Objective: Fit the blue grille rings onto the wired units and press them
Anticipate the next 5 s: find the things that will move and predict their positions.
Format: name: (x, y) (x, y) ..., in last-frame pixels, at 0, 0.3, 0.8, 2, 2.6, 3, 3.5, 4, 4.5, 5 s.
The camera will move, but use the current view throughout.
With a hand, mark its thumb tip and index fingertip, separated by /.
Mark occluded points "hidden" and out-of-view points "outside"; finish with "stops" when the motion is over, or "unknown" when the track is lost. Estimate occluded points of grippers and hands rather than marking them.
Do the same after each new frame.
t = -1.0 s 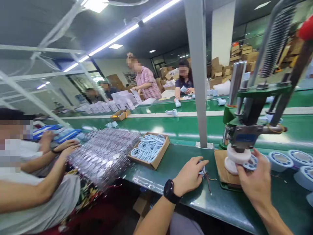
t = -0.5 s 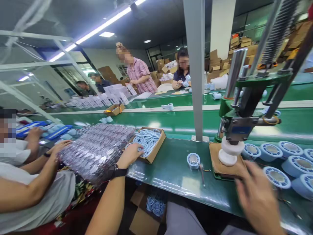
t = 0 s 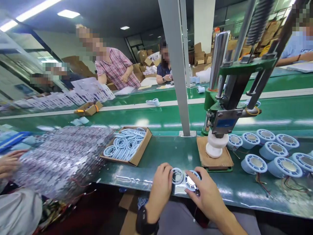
blue wired unit: (192, 181) (203, 185) (201, 180) (203, 178) stops
blue grille ring: (177, 176) (182, 177) (191, 182) (200, 201) (198, 200) (198, 200) (199, 199) (198, 198) (195, 194) (194, 194)
left hand: (167, 168)/(171, 171) (183, 181)/(179, 166) (190, 190)/(178, 167) (197, 212)/(179, 183) (196, 216)/(177, 182) (196, 218)/(176, 183) (200, 216)/(180, 182) (200, 218)/(176, 177) (198, 212)/(170, 173) (197, 210)/(170, 173)
right hand: (191, 187)/(186, 172) (201, 190)/(196, 173) (201, 189)/(202, 169) (210, 189)/(201, 191) (210, 196)/(198, 192) (208, 196)/(198, 193) (205, 188)/(197, 195) (207, 187)/(194, 191) (197, 202)/(190, 180) (203, 196)/(190, 179)

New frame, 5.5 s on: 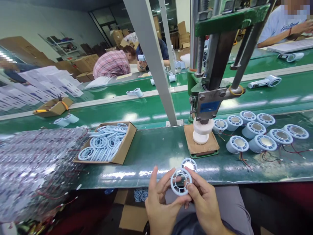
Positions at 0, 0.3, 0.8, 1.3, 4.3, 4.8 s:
blue wired unit: (189, 166) (189, 166) (189, 166) (189, 169) (204, 137) hidden
blue grille ring: (181, 182) (182, 181) (175, 166) (189, 168) (204, 133) hidden
left hand: (187, 192)/(155, 167) (188, 191)/(153, 164) (178, 173)/(157, 153) (188, 177)/(181, 155) (194, 145)/(196, 126) (92, 144)/(86, 139)
right hand: (185, 182)/(179, 168) (190, 177)/(179, 167) (194, 173)/(194, 154) (188, 170)/(197, 153) (195, 137)/(213, 118) unknown

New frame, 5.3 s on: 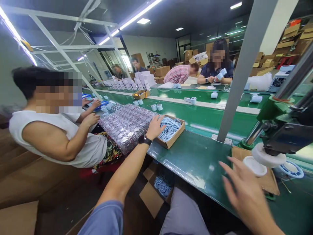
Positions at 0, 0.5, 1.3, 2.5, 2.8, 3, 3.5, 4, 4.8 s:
blue grille ring: hidden hidden hidden hidden hidden (184, 134) (220, 182) (223, 188) (209, 180)
blue grille ring: hidden hidden hidden hidden hidden (184, 135) (221, 183) (224, 190) (231, 195)
left hand: (167, 124)/(166, 119) (168, 131)/(168, 127) (168, 127)/(167, 123) (172, 126)/(172, 123) (172, 122)/(171, 118) (184, 134)/(184, 131) (218, 196)/(217, 167) (224, 205)/(221, 173) (214, 201)/(207, 167)

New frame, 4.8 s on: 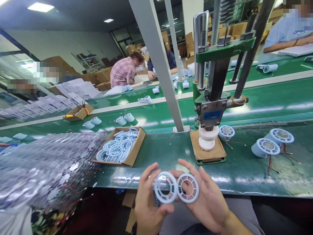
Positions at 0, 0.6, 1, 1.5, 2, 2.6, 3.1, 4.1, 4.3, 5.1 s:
blue grille ring: (165, 187) (154, 183) (168, 191) (171, 192) (181, 193) (180, 189) (180, 197) (186, 195) (190, 201) (199, 190)
blue grille ring: (187, 188) (187, 188) (186, 187) (186, 190) (185, 192) (183, 187) (179, 200) (184, 191) (183, 189) (181, 187)
left hand: (172, 209)/(162, 172) (158, 198)/(149, 172) (172, 212)/(162, 177) (174, 211)/(166, 178) (178, 200)/(176, 177) (177, 188)/(177, 194) (174, 176)/(170, 198) (179, 193)/(184, 183) (176, 187)/(181, 179) (171, 182)/(175, 174)
right hand: (197, 164)/(178, 161) (196, 162)/(178, 161) (194, 160)/(176, 160) (196, 164)/(176, 161) (180, 202)/(173, 164) (176, 191)/(174, 187) (174, 198)/(175, 202) (181, 193)/(177, 179) (182, 194)/(176, 173) (187, 180)/(178, 174)

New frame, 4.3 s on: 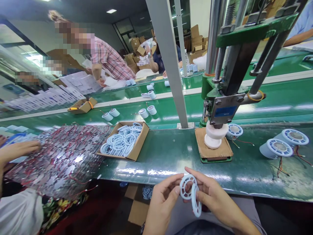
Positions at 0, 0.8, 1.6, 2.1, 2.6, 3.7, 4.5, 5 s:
blue grille ring: (196, 200) (205, 188) (196, 190) (192, 202) (200, 202) (199, 201) (196, 210) (203, 203)
blue grille ring: (188, 187) (186, 185) (186, 186) (182, 198) (186, 192) (188, 194) (183, 203) (191, 200)
left hand: (181, 185)/(186, 176) (176, 179)/(179, 171) (183, 190)/(185, 188) (178, 186)/(179, 201) (178, 185)/(180, 193) (184, 193)/(190, 193) (175, 180)/(184, 206) (191, 198)/(191, 202)
right hand: (188, 192)/(181, 170) (194, 178)/(183, 171) (192, 186)/(184, 173) (192, 196)/(179, 186) (191, 191)/(183, 186) (200, 188)/(187, 186) (196, 196)/(184, 195) (199, 188)/(189, 193)

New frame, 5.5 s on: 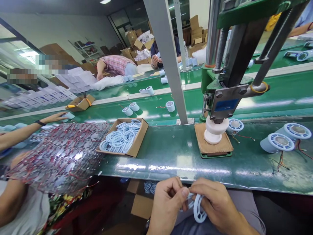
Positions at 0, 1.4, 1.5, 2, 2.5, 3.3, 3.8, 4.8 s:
blue grille ring: (200, 208) (206, 216) (210, 212) (204, 209) (208, 214) (218, 207) (217, 202) (221, 220)
blue grille ring: (190, 200) (196, 206) (198, 205) (193, 203) (194, 213) (194, 205) (194, 204) (188, 202)
left hand: (189, 187)/(180, 204) (192, 197)/(193, 209) (194, 200)/(197, 208) (193, 192)/(192, 206) (184, 183)/(192, 205) (191, 199)/(193, 195) (187, 194)/(190, 190) (177, 186)/(182, 188)
right hand: (197, 191)/(186, 197) (201, 198)/(193, 197) (202, 195)/(194, 195) (199, 195)/(193, 194) (200, 197)/(194, 200) (200, 192)/(189, 187) (202, 189)/(188, 185) (198, 212)/(183, 193)

